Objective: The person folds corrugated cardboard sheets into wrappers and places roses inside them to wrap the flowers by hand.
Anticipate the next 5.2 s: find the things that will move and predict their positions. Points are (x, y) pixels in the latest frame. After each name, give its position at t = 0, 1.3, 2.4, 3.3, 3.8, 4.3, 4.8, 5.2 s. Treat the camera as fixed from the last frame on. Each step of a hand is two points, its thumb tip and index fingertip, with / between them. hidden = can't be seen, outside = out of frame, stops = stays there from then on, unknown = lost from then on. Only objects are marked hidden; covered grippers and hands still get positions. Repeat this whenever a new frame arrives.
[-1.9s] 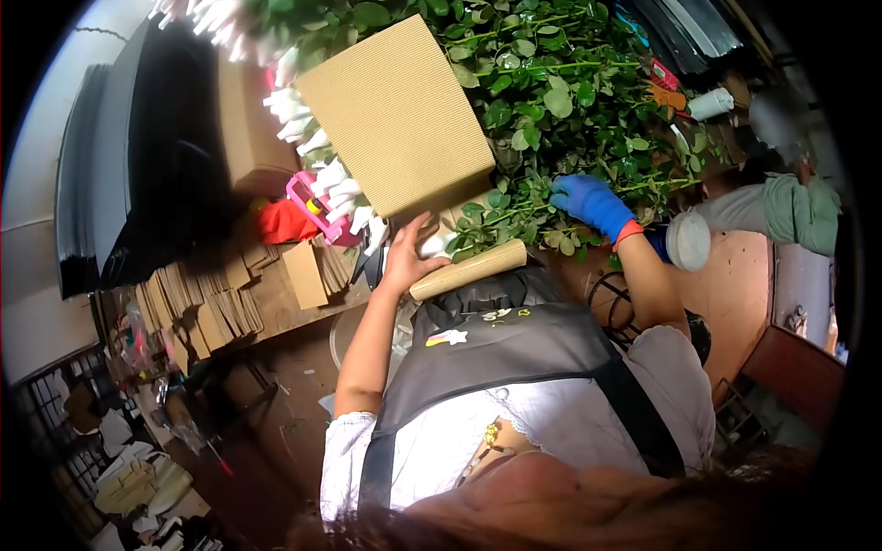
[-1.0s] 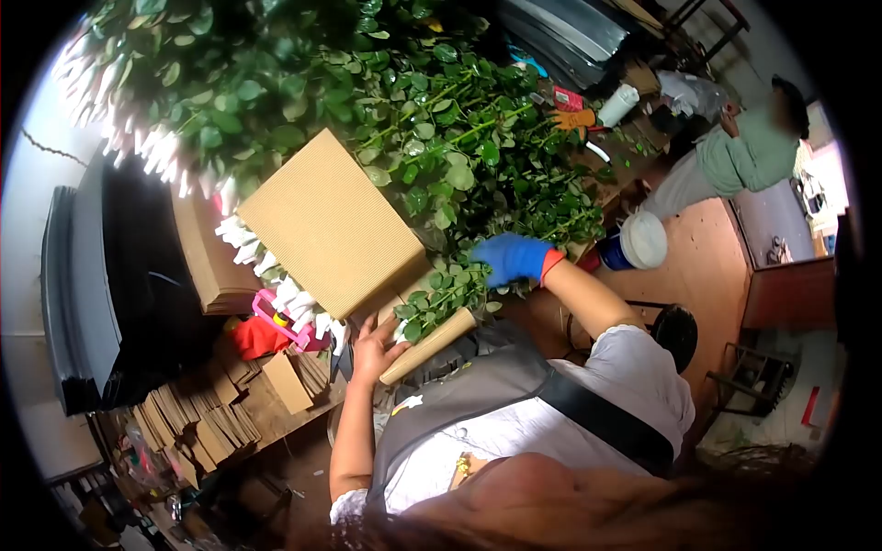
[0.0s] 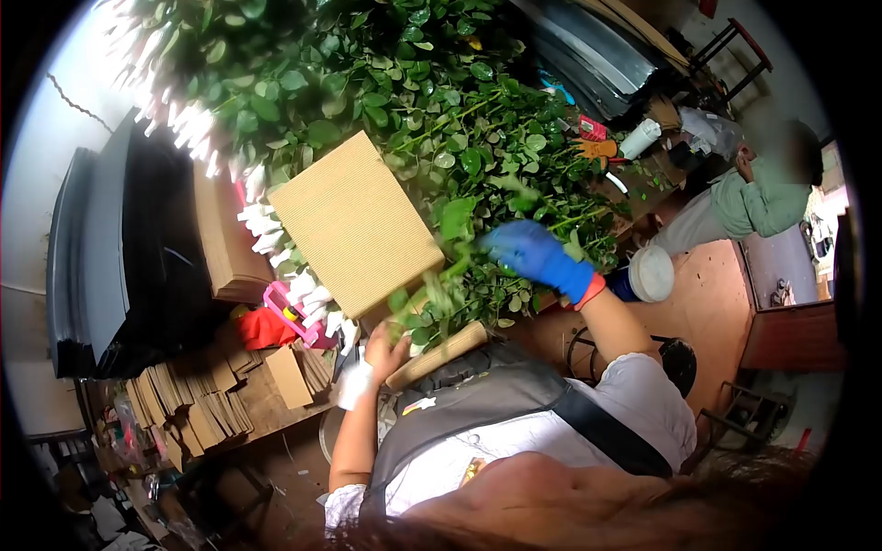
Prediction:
long-stemmed rose: (462, 269) (470, 102) (480, 282) hidden hidden hidden hidden hidden
long-stemmed rose: hidden hidden (402, 150) (392, 117) (483, 186) (507, 207) (455, 303) (417, 311)
left hand: (408, 341)/(401, 323) (407, 332)/(402, 317) (408, 327)/(387, 313) stops
right hand: (497, 254)/(484, 241) (531, 151)/(532, 129) (420, 151)/(405, 138) (449, 107)/(438, 96) (574, 199)/(559, 176) (606, 227)/(597, 198) (511, 251)/(496, 232) (407, 321)/(411, 309)

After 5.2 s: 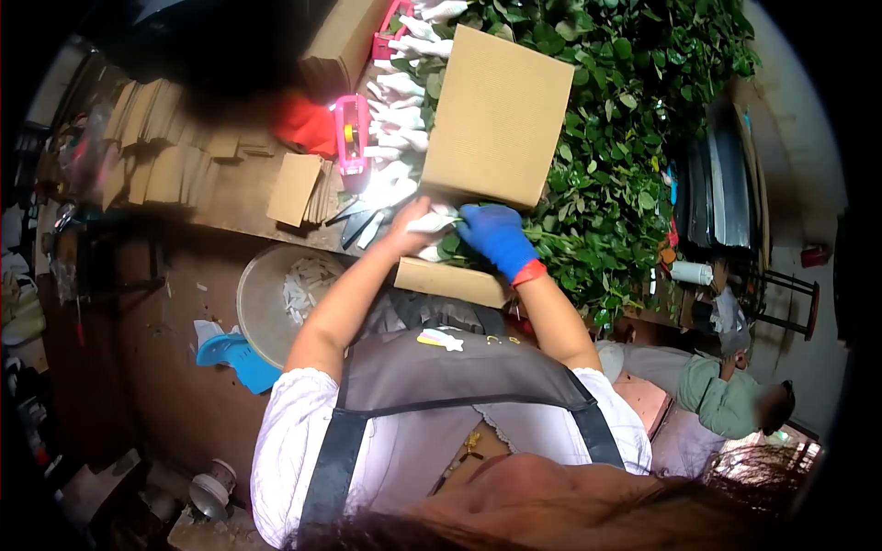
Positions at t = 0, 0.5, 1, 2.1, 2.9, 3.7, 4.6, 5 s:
long-stemmed rose: (517, 227) (534, 214) (532, 225) (515, 219) stops
bunch of white foam bud nets: (430, 234) (442, 224) (440, 227) (425, 236) (426, 235) (423, 240) (405, 246) (343, 271)
left hand: (446, 230)/(429, 211) (437, 206)/(431, 210) (444, 203)/(429, 210) (429, 199)/(425, 199) (424, 226)/(413, 223) (422, 243)/(407, 239) (418, 247)/(409, 249) (351, 252)/(346, 258)
right hand: (458, 227)/(466, 221) (465, 215)/(477, 213) (463, 216)/(476, 217) (460, 224)/(471, 216) (461, 226)/(469, 219) (460, 242)/(463, 241) (453, 261)/(461, 252) (450, 260)/(460, 251)

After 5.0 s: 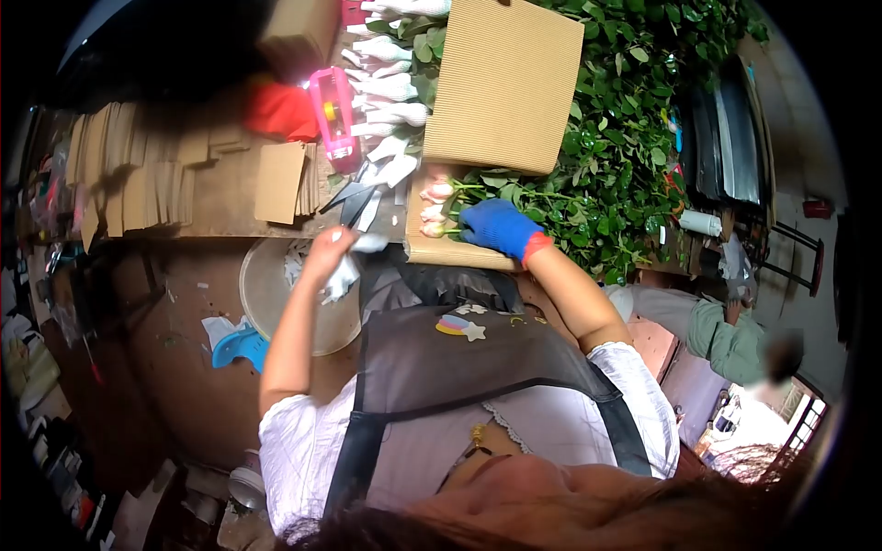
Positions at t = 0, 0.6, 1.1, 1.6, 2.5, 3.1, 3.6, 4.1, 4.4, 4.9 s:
left hand: (352, 240)/(348, 246) (425, 198)/(423, 182) (429, 203)/(421, 201) (416, 197)/(412, 197) (432, 223)/(418, 182) (440, 224)/(427, 182) (441, 205)/(434, 190) (439, 204)/(425, 180) (445, 195)/(436, 178) (444, 188)/(437, 173)
right hand: (461, 236)/(470, 223) (451, 204)/(464, 196) (453, 204)/(464, 196) (452, 203)/(464, 195) (451, 233)/(455, 226) (449, 222)/(458, 217) (459, 211)/(466, 199) (459, 190)/(467, 187) (461, 192)/(465, 189) (452, 189)/(464, 183)

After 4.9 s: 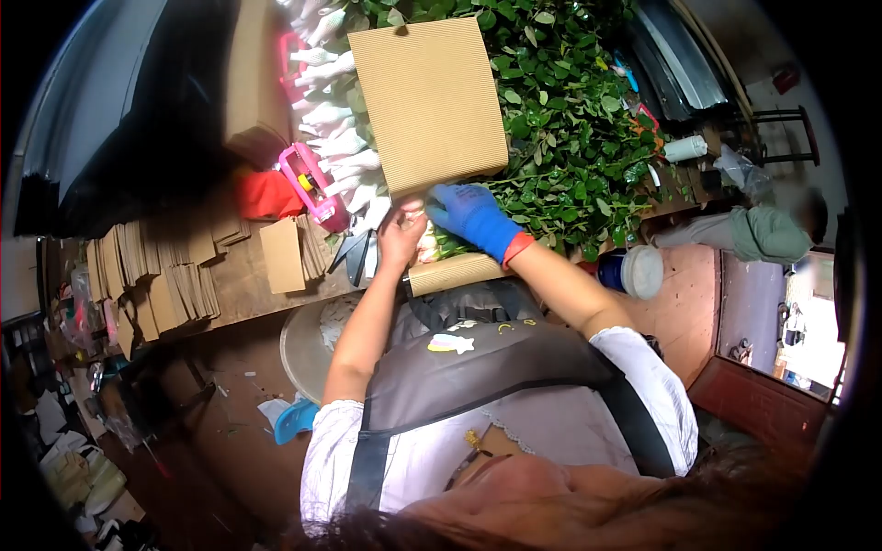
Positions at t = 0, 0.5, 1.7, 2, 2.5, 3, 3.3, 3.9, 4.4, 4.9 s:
large corrugated cardboard sheet: (434, 127) (434, 127) (446, 131) (436, 120) (439, 215) (468, 215) (455, 212) (462, 208) (472, 212) (465, 228)
small cardboard piece: (283, 255) (283, 255) (283, 255) (283, 255) (283, 255) (283, 255) (283, 255) (287, 256) (434, 225) (428, 225)
left hand: (425, 214)/(415, 203) (426, 217)/(415, 211) (424, 219)/(412, 214) (419, 216)/(410, 208) (403, 245)/(392, 238) (456, 248)/(453, 203) (449, 238)/(454, 201) (446, 234)/(454, 203) (450, 245)/(445, 212) (416, 247)/(423, 232)
right hand: (430, 212)/(439, 203) (423, 202)/(436, 203) (551, 162)/(537, 158) (519, 135)/(504, 123) (485, 237)/(465, 203) (476, 275)/(456, 255) (435, 281)/(414, 267) (299, 268)/(293, 263) (449, 223)/(453, 230) (446, 216)/(466, 227)

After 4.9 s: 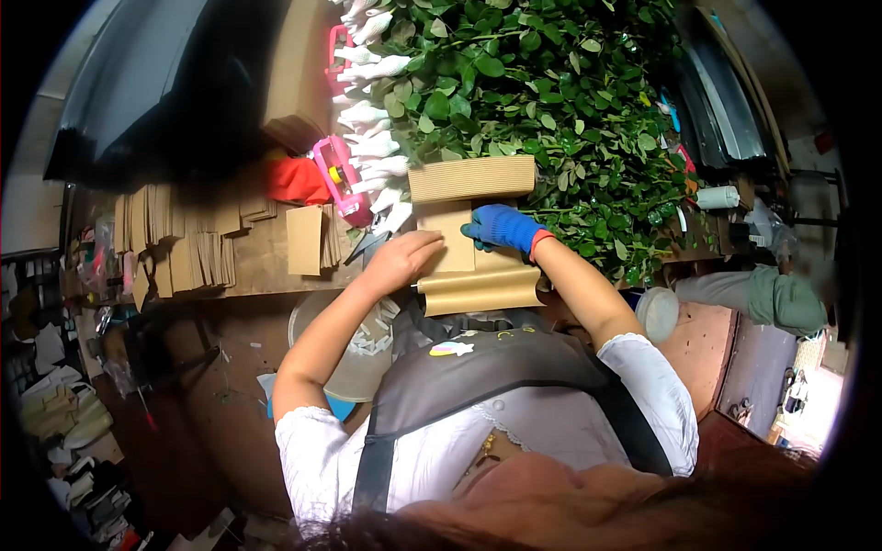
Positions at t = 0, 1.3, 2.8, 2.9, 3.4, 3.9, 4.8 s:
large corrugated cardboard sheet: (480, 245) (476, 225) stops
long-stemmed rose: hidden (543, 19) (527, 248) (527, 248) (527, 248) (527, 248) hidden
long-stemmed rose: hidden hidden hidden (540, 149) (588, 148) (564, 157) (554, 249)
left hand: (430, 256)/(439, 243) (448, 249)/(454, 243) (447, 270)/(451, 252) (445, 273)/(451, 256) (445, 271)/(454, 255) (445, 270)/(452, 246) (449, 264)/(455, 242)
right hand: (465, 231)/(483, 243) (621, 64)/(611, 34) (564, 166)/(564, 154) (552, 155)/(553, 146) (617, 166)/(613, 144) (615, 180)/(608, 163) (556, 160)/(551, 143)

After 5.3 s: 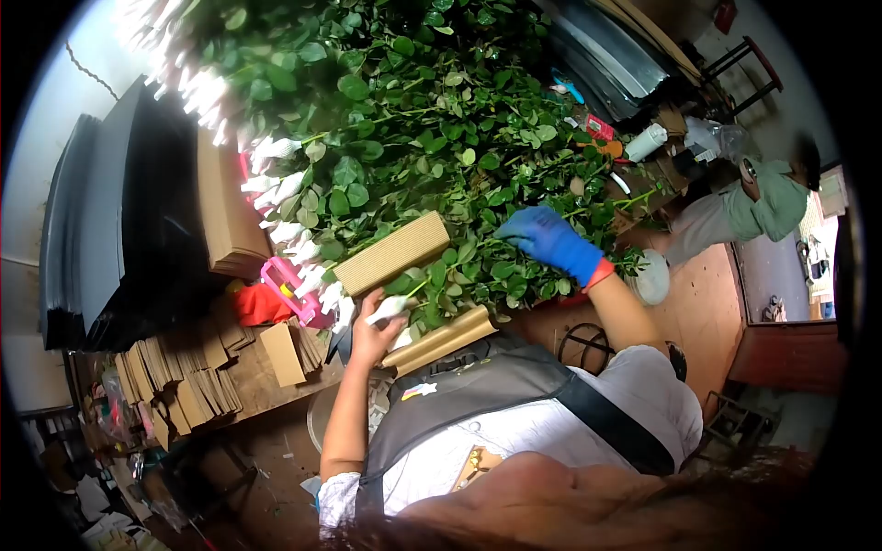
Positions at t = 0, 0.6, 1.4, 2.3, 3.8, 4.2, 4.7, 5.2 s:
long-stemmed rose: (475, 249) (484, 268) hidden hidden hidden hidden hidden hidden
long-stemmed rose: hidden (437, 189) (484, 251) (479, 271) hidden hidden hidden hidden
long-stemmed rose: hidden hidden hidden (465, 212) (454, 254) (457, 257) (462, 257) (450, 261)
white foam bud net: hidden hidden hidden (319, 283) (380, 295) (366, 335) (372, 323) hidden
left hand: (403, 320)/(388, 295) (402, 316)/(397, 299) (400, 309)/(384, 287) (399, 305)/(385, 289) (375, 299)/(373, 303) (368, 327)/(362, 340) (360, 306)/(367, 308) (380, 314)/(375, 316)
right hand: (510, 243)/(502, 236) (456, 190)/(454, 183) (527, 230)/(518, 221) (524, 198)/(517, 181) (407, 284)/(414, 274) (411, 286)/(413, 275) (411, 286)/(414, 272) (413, 298)/(415, 273)

